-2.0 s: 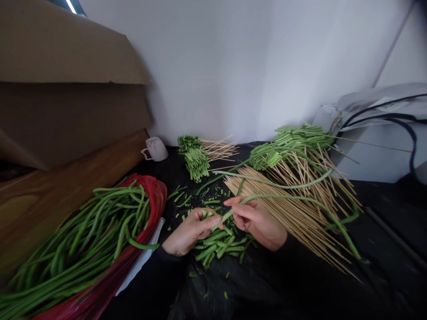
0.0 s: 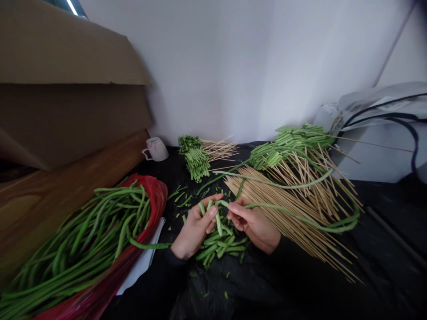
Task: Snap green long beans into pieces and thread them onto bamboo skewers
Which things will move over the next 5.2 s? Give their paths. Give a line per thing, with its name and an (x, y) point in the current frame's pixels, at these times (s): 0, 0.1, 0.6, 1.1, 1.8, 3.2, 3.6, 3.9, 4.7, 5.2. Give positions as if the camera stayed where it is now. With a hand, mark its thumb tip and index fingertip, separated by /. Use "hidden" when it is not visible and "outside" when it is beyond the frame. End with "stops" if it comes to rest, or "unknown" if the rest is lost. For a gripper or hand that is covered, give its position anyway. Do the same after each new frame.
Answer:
green long bean: (284, 210) (284, 209) (283, 210) (283, 211) (285, 210) (284, 210) (282, 214) (279, 214) (285, 227) (280, 224)
handful of green bean pieces: (206, 209) (205, 209) (205, 210) (206, 212) (201, 209) (206, 207) (213, 200) (213, 207) (191, 190) (199, 194)
left hand: (219, 206)/(223, 199) (218, 206)/(224, 198) (219, 210)/(224, 207) (222, 212)/(222, 210) (216, 206)/(216, 213) (222, 211)/(220, 213) (224, 201)/(227, 200) (223, 203)/(229, 201) (204, 181)/(207, 183) (217, 190)/(218, 194)
right hand: (230, 204)/(233, 213) (228, 206)/(233, 215) (226, 209)/(231, 218) (225, 210)/(230, 217) (225, 213)/(230, 218) (234, 208)/(225, 201) (233, 199)/(231, 201) (230, 202)/(225, 203) (234, 199)/(230, 199) (232, 203)/(228, 202)

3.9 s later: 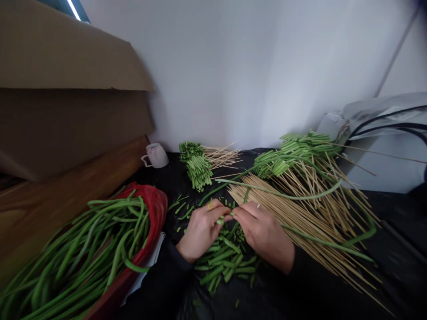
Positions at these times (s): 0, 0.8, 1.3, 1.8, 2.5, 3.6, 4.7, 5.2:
green long bean: (294, 231) (301, 246) (296, 244) (291, 242) (295, 229) (293, 233) (294, 248) (294, 246)
handful of green bean pieces: (220, 221) (196, 202) (204, 207) (215, 215) (203, 208) (217, 221) (204, 213) (209, 212)
left hand: (230, 217)/(237, 215) (210, 193)/(212, 194) (224, 203)/(225, 206) (237, 221)/(232, 224) (222, 203)/(219, 208) (232, 217)/(234, 217) (205, 192)/(207, 197) (232, 213)/(227, 216)
right hand: (238, 216)/(232, 216) (241, 212)/(237, 211) (240, 217)/(235, 215) (240, 220)/(234, 218) (244, 216)/(241, 216) (242, 219)/(236, 213) (239, 220)/(238, 219) (239, 221)/(236, 219)

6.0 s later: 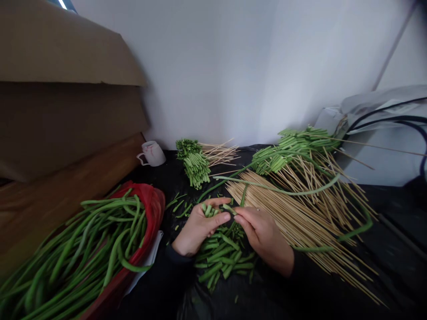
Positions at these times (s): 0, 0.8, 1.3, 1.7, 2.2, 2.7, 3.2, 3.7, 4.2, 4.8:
green long bean: (296, 249) (297, 245) (234, 212) (234, 211) (234, 211) (231, 211) (233, 215) (233, 213) stops
handful of green bean pieces: (209, 212) (219, 224) (213, 216) (208, 213) (201, 217) (195, 204) (218, 223) (210, 213) (211, 212) (199, 213)
left hand: (232, 214)/(230, 207) (228, 220)/(231, 217) (234, 216)/(232, 216) (230, 209)/(229, 210) (209, 196)/(212, 203) (215, 198)/(213, 200) (227, 218)/(232, 214) (231, 214)/(225, 216) (231, 209)/(229, 214) (202, 191)/(204, 194)

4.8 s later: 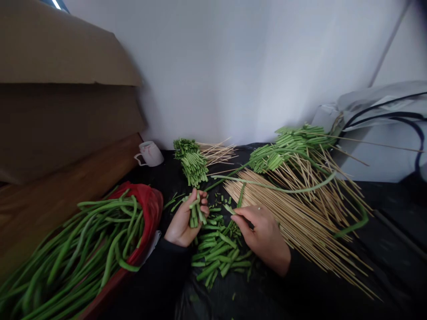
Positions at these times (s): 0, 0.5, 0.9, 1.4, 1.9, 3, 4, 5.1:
handful of green bean pieces: (196, 212) (202, 209) (204, 210) (207, 211) (212, 217) (216, 223) (205, 212) (203, 211)
left hand: (199, 190)/(202, 193) (224, 207)/(222, 212) (226, 209)/(221, 216) (225, 213)/(222, 218) (237, 226)/(229, 224) (229, 219)/(231, 218) (227, 209)/(223, 211) (225, 210)/(224, 213)
right hand: (234, 216)/(233, 217) (234, 218)/(230, 215) (236, 214)/(232, 213) (236, 217)/(231, 217) (241, 214)/(231, 208) (235, 220)/(230, 215) (235, 217)/(226, 209) (235, 217)/(226, 211)

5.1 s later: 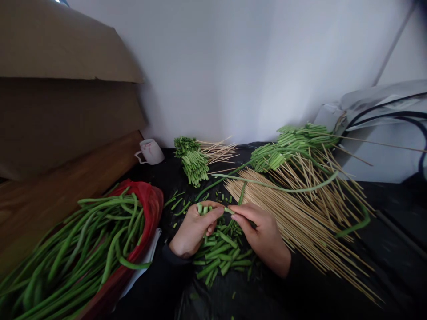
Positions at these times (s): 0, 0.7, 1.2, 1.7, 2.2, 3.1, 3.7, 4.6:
handful of green bean pieces: (204, 210) (197, 205) (217, 226) (209, 216) (198, 214) (210, 215) (199, 207) (219, 231)
left hand: (226, 208)/(225, 212) (218, 200)/(215, 197) (227, 218)/(232, 211) (231, 214)/(229, 215) (212, 197)/(214, 200) (230, 220)/(226, 223) (222, 204)/(218, 205) (227, 221)/(231, 220)
right hand: (236, 216)/(227, 210) (241, 208)/(237, 206) (237, 218)/(229, 211) (236, 215)/(231, 212) (232, 218)/(230, 216) (232, 220)/(228, 216) (234, 215)/(232, 211) (235, 218)/(232, 223)

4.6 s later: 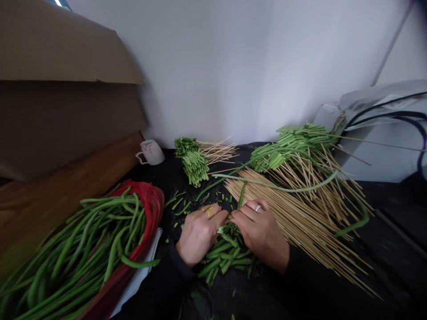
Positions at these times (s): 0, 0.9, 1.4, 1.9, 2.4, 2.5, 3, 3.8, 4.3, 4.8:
handful of green bean pieces: (220, 230) (211, 219) (213, 218) (215, 219) (196, 218) (197, 206) (209, 235) stops
pale green long bean: (281, 188) (281, 188) (281, 188) (281, 188) (281, 188) (281, 188) (281, 195) (277, 198) (289, 194) (290, 194)
left hand: (227, 221)/(231, 220) (232, 220)/(228, 224) (235, 221)/(228, 227) (234, 220)/(230, 225) (207, 193)/(208, 199) (213, 199)/(211, 204) (225, 211)/(227, 209) (208, 196)/(208, 196) (226, 210)/(226, 211) (209, 198)/(208, 195)
right hand: (235, 218)/(232, 223) (240, 219)/(230, 221) (233, 222)/(231, 221) (239, 214)/(240, 228) (236, 217)/(234, 212) (246, 204)/(243, 200) (261, 192)/(259, 190) (244, 203)/(242, 197) (235, 214)/(231, 213) (245, 207)/(235, 202)

